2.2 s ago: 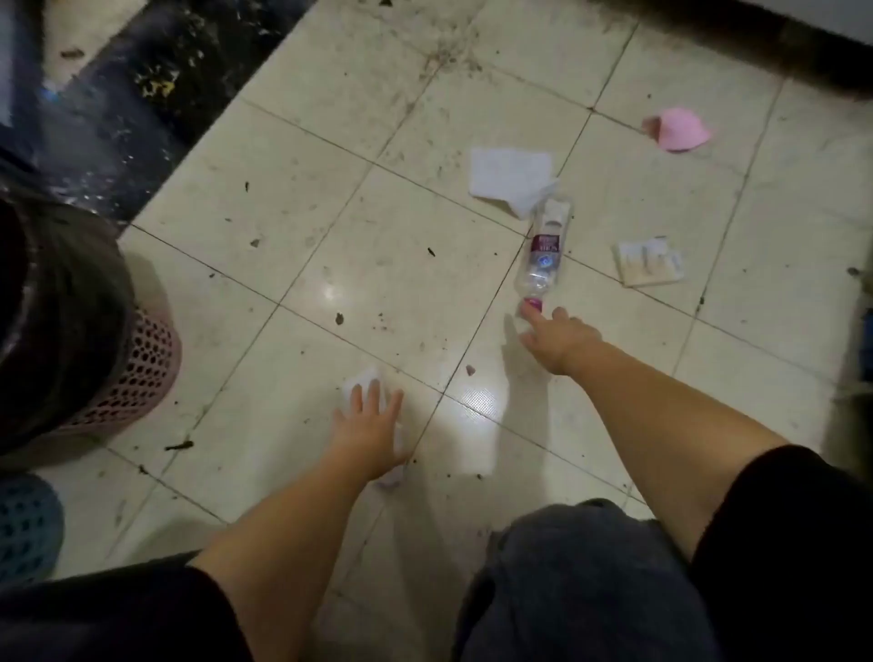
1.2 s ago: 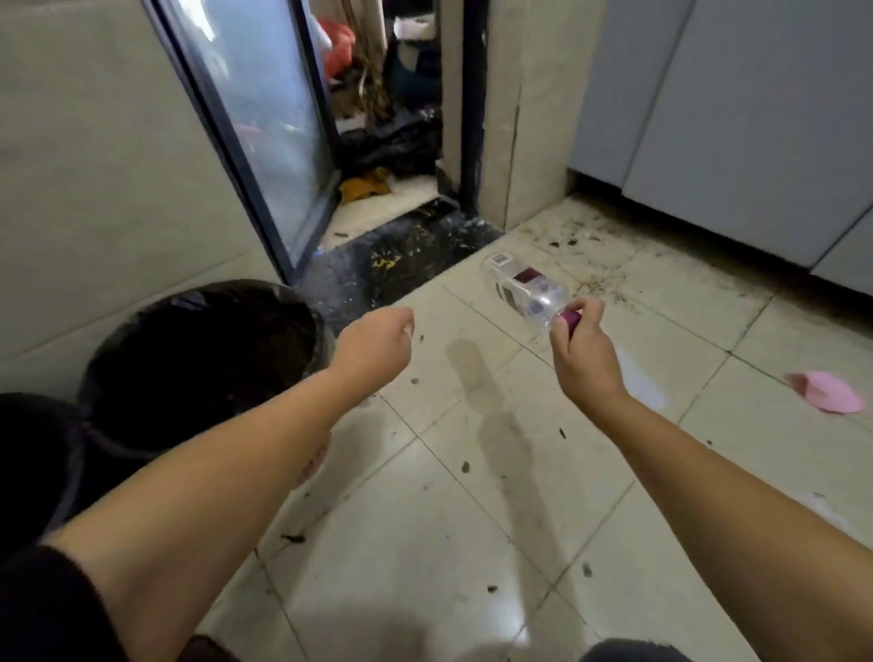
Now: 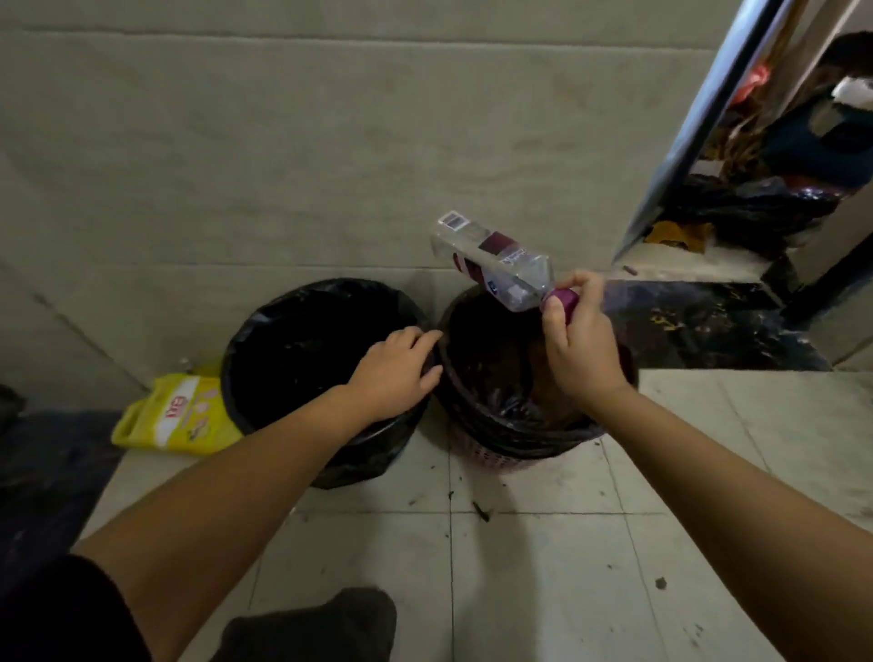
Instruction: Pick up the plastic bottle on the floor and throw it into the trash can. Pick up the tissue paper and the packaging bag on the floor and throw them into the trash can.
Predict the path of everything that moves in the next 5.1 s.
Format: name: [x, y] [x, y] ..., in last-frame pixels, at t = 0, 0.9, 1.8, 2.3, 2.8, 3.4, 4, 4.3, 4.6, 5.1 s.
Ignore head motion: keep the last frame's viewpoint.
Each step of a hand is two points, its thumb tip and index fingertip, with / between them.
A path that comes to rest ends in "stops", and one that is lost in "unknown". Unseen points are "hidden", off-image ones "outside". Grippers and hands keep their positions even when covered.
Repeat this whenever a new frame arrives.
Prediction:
clear plastic bottle with purple label: [499, 261] [330, 411] hidden hidden hidden hidden hidden hidden hidden hidden
left hand: [441, 364]/[438, 326] [351, 455]/[339, 454] outside outside outside outside outside outside outside outside
right hand: [549, 295]/[556, 282] [369, 419]/[366, 397] outside outside outside outside outside outside outside outside

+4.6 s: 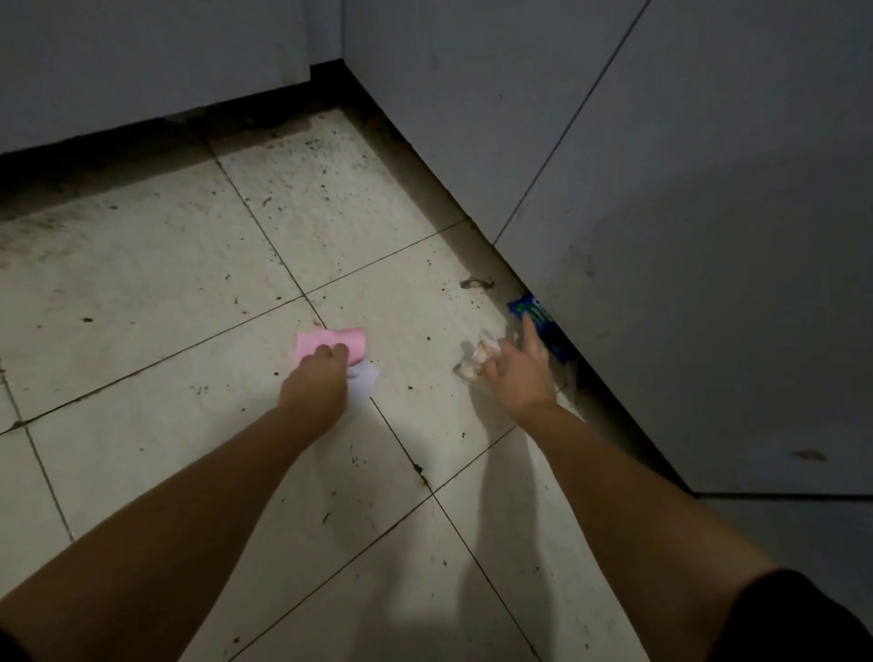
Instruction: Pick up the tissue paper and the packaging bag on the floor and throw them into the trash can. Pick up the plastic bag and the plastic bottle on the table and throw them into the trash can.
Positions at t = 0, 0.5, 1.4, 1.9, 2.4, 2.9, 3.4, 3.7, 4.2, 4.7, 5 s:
beige packaging bag: [479, 359] [491, 353] outside hidden hidden hidden hidden hidden hidden hidden hidden
blue snack wrapper: [539, 325] [520, 321] outside hidden hidden hidden hidden hidden hidden hidden hidden
right hand: [491, 356]/[487, 363] [511, 356]/[517, 347] outside unknown

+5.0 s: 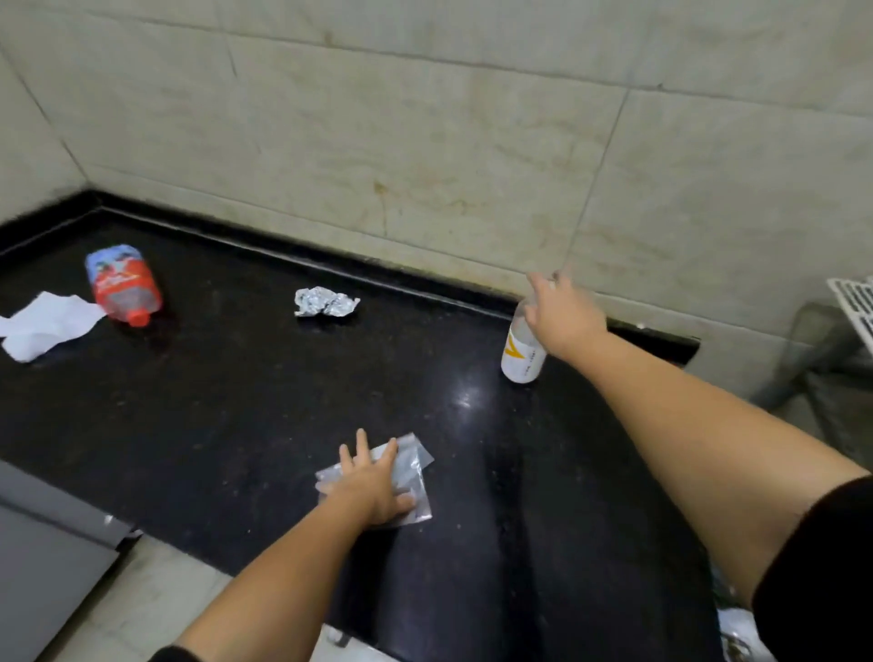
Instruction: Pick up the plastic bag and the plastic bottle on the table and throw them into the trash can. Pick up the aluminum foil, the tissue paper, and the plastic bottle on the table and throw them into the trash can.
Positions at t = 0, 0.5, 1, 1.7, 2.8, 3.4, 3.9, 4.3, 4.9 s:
clear plastic bag: [382, 479] [396, 475] outside hidden outside stops
clear plastic bottle with white label: [527, 341] [526, 350] [307, 485] hidden hidden hidden outside outside hidden
left hand: [417, 492]/[395, 433] [409, 484]/[390, 460] outside unknown
right hand: [530, 305]/[533, 283] [521, 320]/[535, 304] [345, 516]/[356, 467] unknown

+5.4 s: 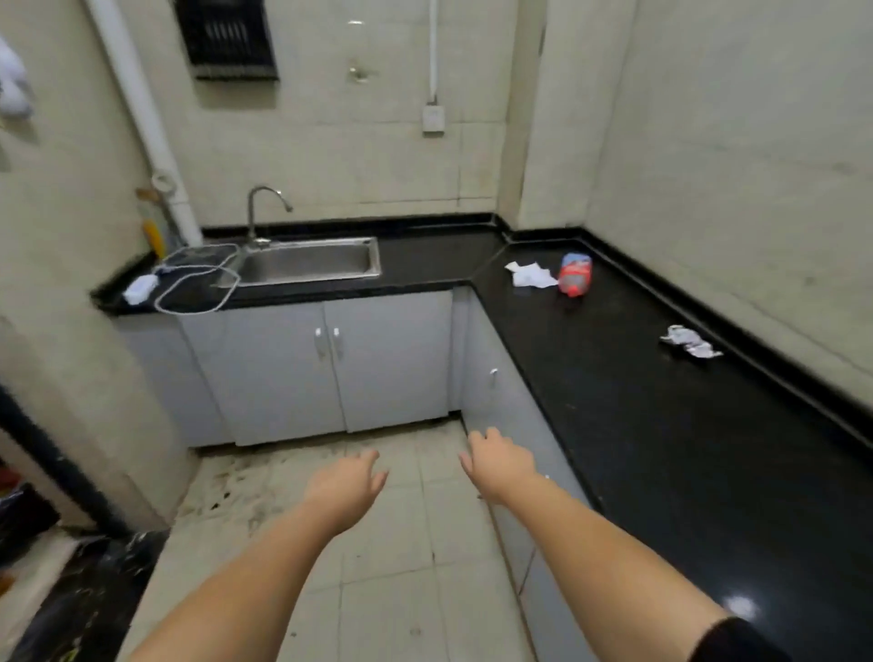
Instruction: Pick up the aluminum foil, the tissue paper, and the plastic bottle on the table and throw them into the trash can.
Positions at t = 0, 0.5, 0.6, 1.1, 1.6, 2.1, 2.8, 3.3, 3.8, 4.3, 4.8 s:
crumpled aluminum foil: [690, 341] [690, 341] [690, 341] [690, 341] [677, 339] [645, 329] [555, 281] [553, 276] [498, 247] [357, 316] [131, 555]
creased white tissue: [532, 274] [532, 274] [532, 274] [532, 274] [532, 274] [532, 274] [528, 268] [517, 281] [448, 260] [282, 363] outside
red and blue plastic bottle: [574, 274] [574, 274] [574, 274] [574, 274] [574, 274] [574, 274] [570, 267] [574, 265] [503, 235] [348, 297] [91, 531]
left hand: [387, 466]/[376, 454] [578, 393]/[566, 391] [585, 381]/[574, 378] [614, 355]/[613, 353] [599, 370]/[599, 374] [598, 356]/[609, 353] [525, 281]/[535, 272] [513, 286]/[519, 288] [451, 261]/[452, 265] [290, 364]/[287, 363] outside
right hand: [465, 451]/[480, 445] [650, 402]/[662, 405] [656, 391]/[668, 395] [676, 349]/[688, 357] [673, 348]/[684, 333] [638, 331]/[653, 327] [547, 277]/[550, 286] [548, 276]/[560, 275] [496, 251]/[502, 247] [363, 321]/[360, 316] [145, 556]/[125, 545]

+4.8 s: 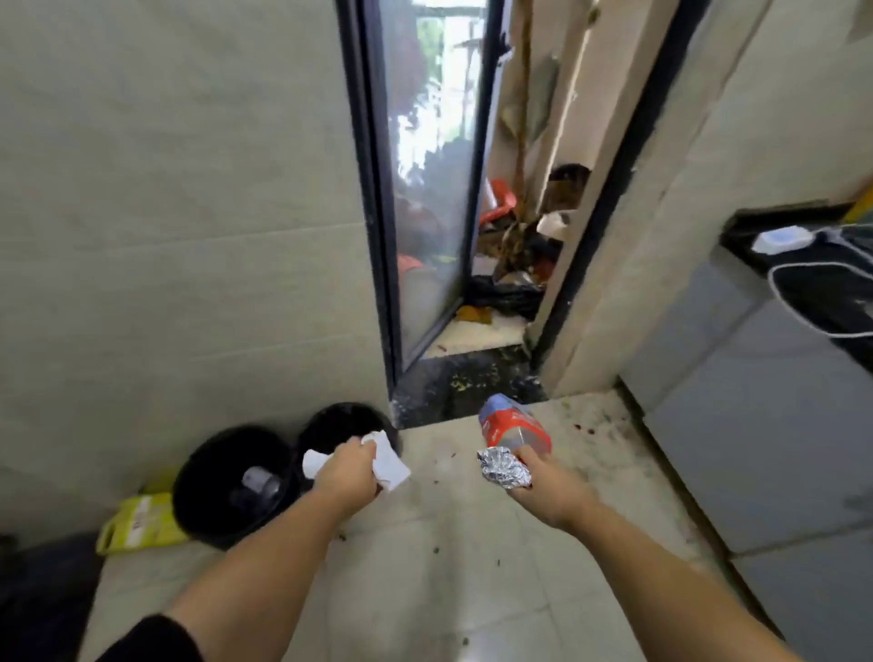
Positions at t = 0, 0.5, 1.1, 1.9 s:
crumpled aluminum foil: [505, 467] [274, 442] [232, 512] [309, 426]
creased white tissue: [359, 460] [166, 524] [190, 548] [262, 452]
red and blue plastic bottle: [513, 427] [266, 411] [213, 494] [220, 467]
left hand: [366, 473]/[371, 460] [179, 519]/[181, 517] [197, 555]/[200, 549] [274, 463]/[274, 456]
right hand: [506, 484]/[512, 450] [290, 452]/[287, 428] [249, 512]/[239, 500] [320, 434]/[326, 424]

